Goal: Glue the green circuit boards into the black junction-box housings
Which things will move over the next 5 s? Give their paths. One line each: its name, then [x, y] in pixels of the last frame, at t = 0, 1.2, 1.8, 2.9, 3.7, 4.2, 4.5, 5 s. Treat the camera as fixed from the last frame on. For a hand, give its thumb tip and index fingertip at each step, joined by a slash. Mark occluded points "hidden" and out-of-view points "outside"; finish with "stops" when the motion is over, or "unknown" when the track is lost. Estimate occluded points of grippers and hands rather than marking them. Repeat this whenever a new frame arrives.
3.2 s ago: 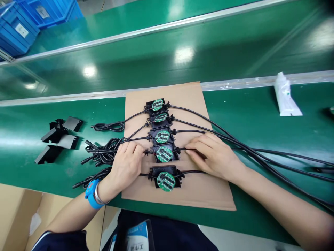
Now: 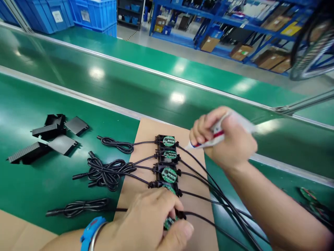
white glue tube: [219, 132] [192, 122] [197, 118] [194, 134] [205, 137] [201, 133] [201, 134] [207, 160]
left hand: [217, 213]/[216, 208] [211, 195]/[209, 188] [210, 194]/[209, 187] [216, 186]/[214, 165] [215, 187]/[214, 167] [215, 188]/[214, 168] [215, 187]/[213, 167] [208, 211]/[215, 190]
right hand: [244, 121]/[228, 131] [212, 102]/[211, 118] [212, 101]/[215, 115] [214, 113]/[216, 126] [223, 117]/[225, 132] [219, 114]/[221, 128] [220, 117]/[222, 130] [229, 142]/[228, 157]

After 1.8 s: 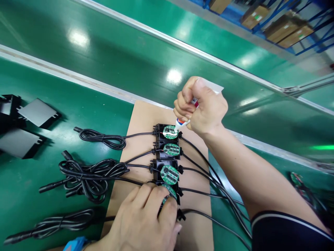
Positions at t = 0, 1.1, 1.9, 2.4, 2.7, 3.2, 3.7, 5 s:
white glue tube: [197, 105] [193, 128] [208, 132] [203, 126] [204, 129] [210, 168] [204, 168] [240, 194]
left hand: [212, 208]/[209, 195] [216, 189]/[214, 162] [214, 189]/[214, 164] [215, 190]/[214, 165] [215, 189]/[213, 164] [206, 218]/[215, 192] [200, 216]/[211, 190] [207, 249]/[216, 222]
right hand: [230, 75]/[227, 100] [230, 98]/[225, 118] [245, 105]/[240, 127] [238, 100]/[234, 121] [239, 104]/[234, 124] [258, 152]/[246, 169] [241, 149]/[237, 166] [297, 185]/[274, 199]

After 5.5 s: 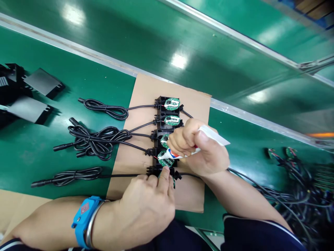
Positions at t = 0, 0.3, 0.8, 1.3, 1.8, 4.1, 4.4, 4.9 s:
white glue tube: [193, 146] [205, 151] [216, 145] [233, 157] [201, 191] hidden [181, 200] hidden
left hand: [198, 189]/[206, 175] [198, 189]/[206, 176] [196, 188]/[206, 176] [201, 206]/[210, 189] [197, 218]/[207, 197] [205, 234]/[202, 216] [193, 221]/[202, 204] [216, 241]/[223, 222]
right hand: [236, 127]/[230, 145] [246, 133]/[241, 152] [252, 130]/[246, 147] [274, 141]/[261, 158] [239, 162]/[235, 176] [240, 156]/[235, 165] [212, 145]/[217, 155] unknown

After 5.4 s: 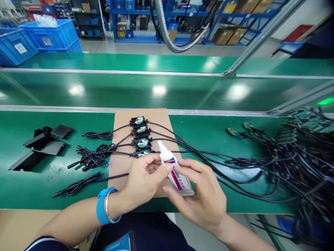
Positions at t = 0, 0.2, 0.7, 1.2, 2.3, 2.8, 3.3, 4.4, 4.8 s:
white glue tube: [175, 169] [183, 140] [207, 113] [217, 116] stops
green circuit board with cables: [151, 170] [151, 170] [150, 169] [154, 164] [158, 168] [157, 170] [157, 169] [160, 166] [161, 166]
black junction-box housing: [151, 171] [151, 171] [151, 171] [151, 171] [159, 168] [158, 170] [158, 169] [161, 166] [162, 166]
left hand: [210, 160]/[208, 159] [211, 160]/[207, 147] [166, 170]/[171, 162] [168, 171]/[171, 168] [172, 172]/[176, 168] [173, 170]/[175, 169] [171, 169]/[175, 168] [181, 175]/[186, 175] [182, 176]/[186, 176]
right hand: [204, 181]/[208, 170] [214, 139]/[218, 125] [225, 121]/[230, 117] [202, 166]/[199, 166] [195, 174]/[188, 169] [196, 176]/[184, 167] [194, 177]/[184, 168] [199, 170]/[201, 179] [199, 168]/[204, 179]

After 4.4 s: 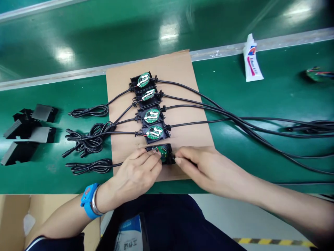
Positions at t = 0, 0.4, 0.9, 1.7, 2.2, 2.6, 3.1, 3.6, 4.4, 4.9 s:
green circuit board with cables: [162, 153] [163, 152] [164, 147] [159, 148] [155, 160] [153, 160] [160, 165] stops
green circuit board with cables: [154, 132] [154, 132] [154, 132] [154, 132] [154, 132] [154, 132] [154, 132] [158, 144] [156, 137] [154, 136]
black junction-box housing: [162, 155] [164, 154] [165, 148] [162, 150] [155, 160] [153, 164] [161, 166] stops
left hand: [190, 161]/[196, 158] [191, 162]/[197, 158] [192, 162]/[203, 151] [192, 163]/[204, 148] [176, 156]/[181, 149] [180, 156]/[181, 155] [176, 148]/[179, 145] [172, 139]/[172, 140] [172, 138]/[175, 136] [173, 139]/[175, 141]

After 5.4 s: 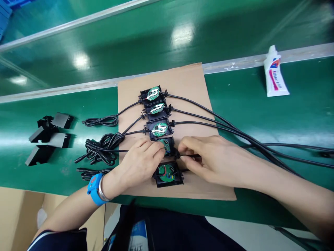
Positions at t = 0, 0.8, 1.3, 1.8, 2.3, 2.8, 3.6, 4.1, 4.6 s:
green circuit board with cables: [164, 146] [166, 144] [162, 143] [160, 157] stops
green circuit board with cables: [159, 130] [159, 130] [159, 130] [155, 133] [159, 132] [158, 135] [159, 139] stops
black junction-box housing: [165, 148] [167, 146] [163, 145] [161, 159] stops
black junction-box housing: [159, 130] [159, 130] [159, 130] [159, 130] [159, 130] [159, 137] stops
left hand: [195, 153]/[199, 150] [196, 156]/[205, 145] [192, 155]/[205, 141] [178, 141]/[188, 132] [173, 135]/[175, 136] [176, 134]/[178, 135] [177, 135]/[181, 136] [178, 139]/[179, 140] [188, 142]/[193, 143]
right hand: [221, 150]/[218, 150] [214, 144]/[216, 151] [213, 140]/[212, 145] [215, 126]/[208, 121] [224, 132]/[206, 127] [207, 132]/[208, 136] [203, 142]/[198, 139] [201, 142]/[197, 138] [213, 142]/[205, 133]

